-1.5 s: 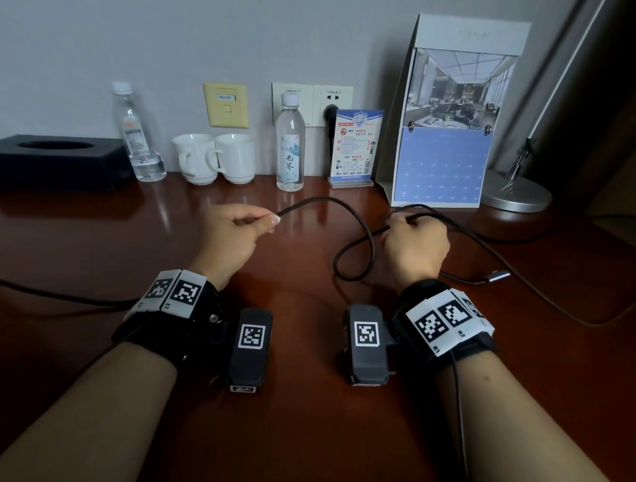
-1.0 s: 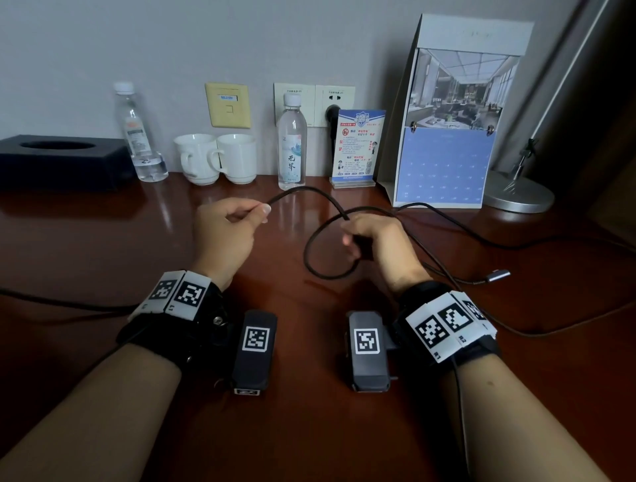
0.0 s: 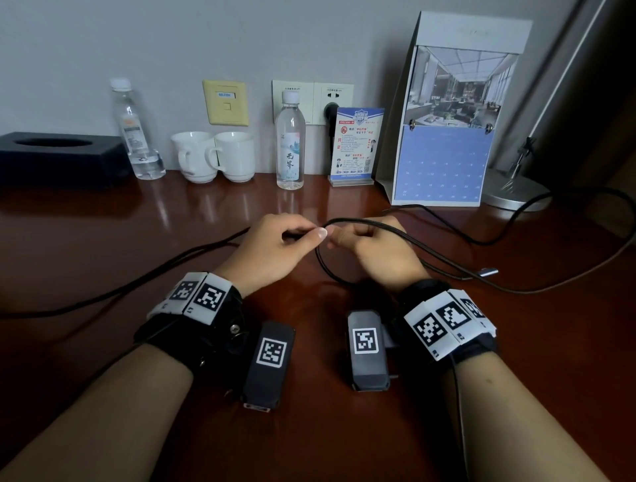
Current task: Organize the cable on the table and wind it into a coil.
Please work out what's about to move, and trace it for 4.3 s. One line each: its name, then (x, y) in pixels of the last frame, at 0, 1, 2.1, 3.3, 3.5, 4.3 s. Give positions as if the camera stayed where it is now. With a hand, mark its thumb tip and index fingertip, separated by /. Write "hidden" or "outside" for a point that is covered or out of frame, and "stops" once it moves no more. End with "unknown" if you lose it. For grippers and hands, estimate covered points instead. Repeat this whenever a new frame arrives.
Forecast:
black cable: (333, 222) (311, 192) (299, 209) (302, 190) (299, 177) (320, 199)
left hand: (323, 230)/(328, 237) (269, 211)/(275, 195) (222, 199)/(221, 203) (209, 177)/(206, 200) (235, 195)/(231, 192) (298, 196)/(289, 218)
right hand: (326, 225)/(328, 243) (355, 197)/(357, 222) (379, 192)/(393, 229) (392, 187)/(382, 211) (377, 194)/(372, 216) (353, 193)/(363, 214)

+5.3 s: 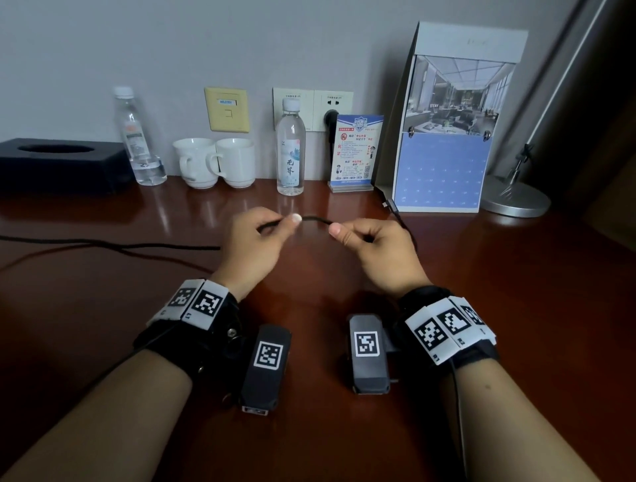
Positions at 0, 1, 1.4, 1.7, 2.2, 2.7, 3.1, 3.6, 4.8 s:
black cable: (310, 218) (297, 211) (293, 202) (285, 183) (323, 199) (303, 209) (295, 221) (289, 210) (307, 270)
left hand: (297, 214)/(293, 231) (280, 223)/(291, 232) (284, 214)/(293, 226) (267, 201)/(280, 210) (326, 212)/(340, 212) (316, 207)/(333, 219) (291, 194)/(304, 207) (277, 174)/(295, 185) (294, 211)/(300, 228)
right hand: (330, 224)/(332, 238) (379, 217)/(360, 222) (364, 210)/(350, 218) (357, 211)/(346, 216) (321, 230)/(315, 242) (313, 251)/(308, 251) (310, 254)/(298, 255) (293, 244)/(292, 241) (371, 205)/(365, 229)

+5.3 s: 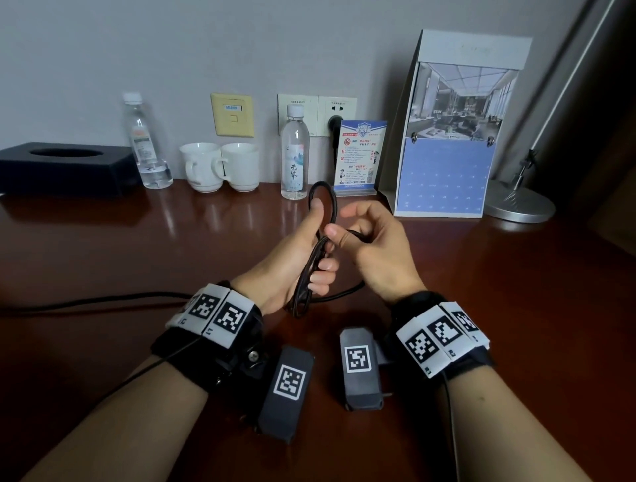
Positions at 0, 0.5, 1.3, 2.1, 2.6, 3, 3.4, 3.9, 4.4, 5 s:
black cable: (316, 253) (312, 246) (316, 258) (314, 243) (313, 251) (282, 204) (288, 224) (290, 244) (294, 238) (291, 247)
left hand: (327, 196)/(329, 250) (339, 255)/(333, 252) (351, 270)/(327, 284) (338, 242)/(328, 261) (332, 218)/(320, 255) (262, 180)/(267, 216) (283, 197)/(306, 231) (303, 233)/(317, 234) (329, 218)/(322, 238) (293, 214)/(303, 233)
right hand: (329, 229)/(341, 215) (328, 222)/(333, 207) (328, 231)/(320, 211) (349, 222)/(341, 213) (353, 221)/(350, 211) (369, 232)/(366, 228) (392, 211)/(381, 202) (357, 220)/(345, 221) (324, 245)/(317, 265) (316, 245)/(314, 271)

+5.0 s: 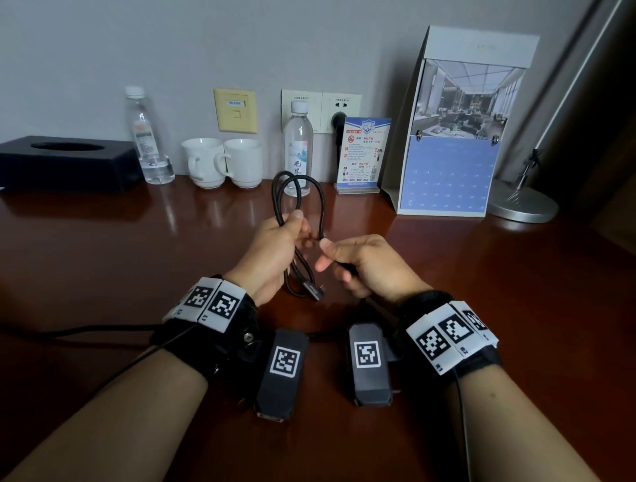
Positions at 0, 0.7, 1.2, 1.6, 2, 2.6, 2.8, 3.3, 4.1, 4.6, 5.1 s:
black cable: (296, 244) (316, 243) (298, 233) (259, 226) (256, 228) (250, 239) (270, 239) (313, 256) (308, 241) (300, 240) (288, 233)
left hand: (298, 211)/(308, 230) (329, 224)/(351, 240) (293, 202)/(307, 216) (252, 192)/(260, 201) (241, 192)/(250, 199) (241, 190)/(254, 205) (273, 192)/(283, 212) (345, 207)/(350, 235) (326, 228)/(330, 242) (322, 216)/(332, 237) (309, 198)/(312, 236)
right hand: (322, 242)/(319, 268) (326, 242)/(328, 268) (317, 240)/(311, 259) (346, 242)/(341, 257) (400, 231)/(387, 240) (360, 242)/(347, 245) (347, 243)/(340, 249) (330, 244)/(332, 230) (347, 223)/(355, 226) (343, 227)/(332, 222) (330, 230)/(344, 249)

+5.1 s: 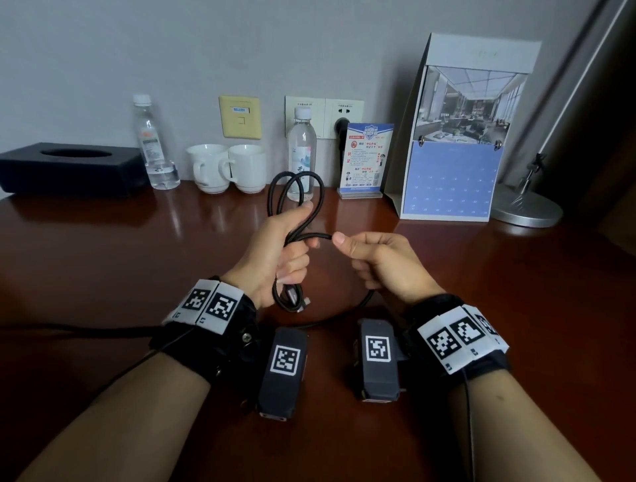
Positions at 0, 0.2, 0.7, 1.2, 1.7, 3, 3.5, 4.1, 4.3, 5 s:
black cable: (291, 238) (259, 221) (308, 255) (310, 255) (310, 254) (232, 221) (275, 236) (324, 267) (321, 266) (265, 222)
left hand: (311, 203)/(315, 241) (276, 191)/(276, 221) (325, 219)/(318, 254) (347, 206)/(324, 252) (336, 211)/(332, 244) (210, 182)/(228, 200) (286, 186)/(289, 215) (346, 227)/(341, 261) (350, 226)/(342, 255) (276, 184)/(274, 216)
right hand: (332, 235)/(347, 255) (366, 225)/(380, 248) (428, 208)/(405, 218) (347, 220)/(342, 236) (317, 251)/(340, 270) (419, 221)/(412, 232) (353, 231)/(361, 235) (339, 231)/(353, 233) (344, 228)/(358, 231) (363, 210)/(357, 234)

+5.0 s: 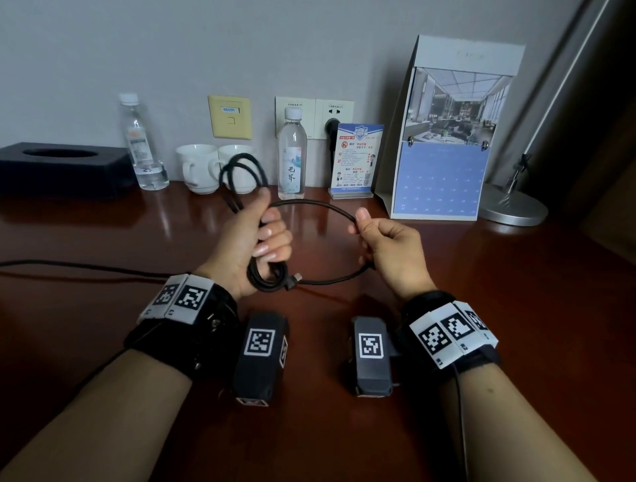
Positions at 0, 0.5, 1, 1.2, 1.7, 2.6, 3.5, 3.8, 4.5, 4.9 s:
black cable: (258, 224) (234, 222) (270, 238) (280, 241) (287, 245) (288, 244) (236, 220) (227, 223) (268, 244) (306, 269)
left hand: (269, 186)/(267, 218) (232, 189)/(242, 215) (279, 194)/(277, 231) (291, 197)/(290, 235) (298, 203)/(297, 241) (308, 220)/(298, 234) (239, 188)/(245, 209) (226, 193)/(234, 211) (278, 200)/(281, 228) (336, 241)/(332, 268)
right hand: (355, 212)/(350, 236) (415, 189)/(419, 242) (398, 203)/(379, 197) (396, 193)/(370, 188) (365, 221)/(355, 189) (329, 271)/(299, 257) (317, 266)/(306, 277) (420, 212)/(403, 225) (339, 235)/(372, 266) (335, 234)/(372, 259)

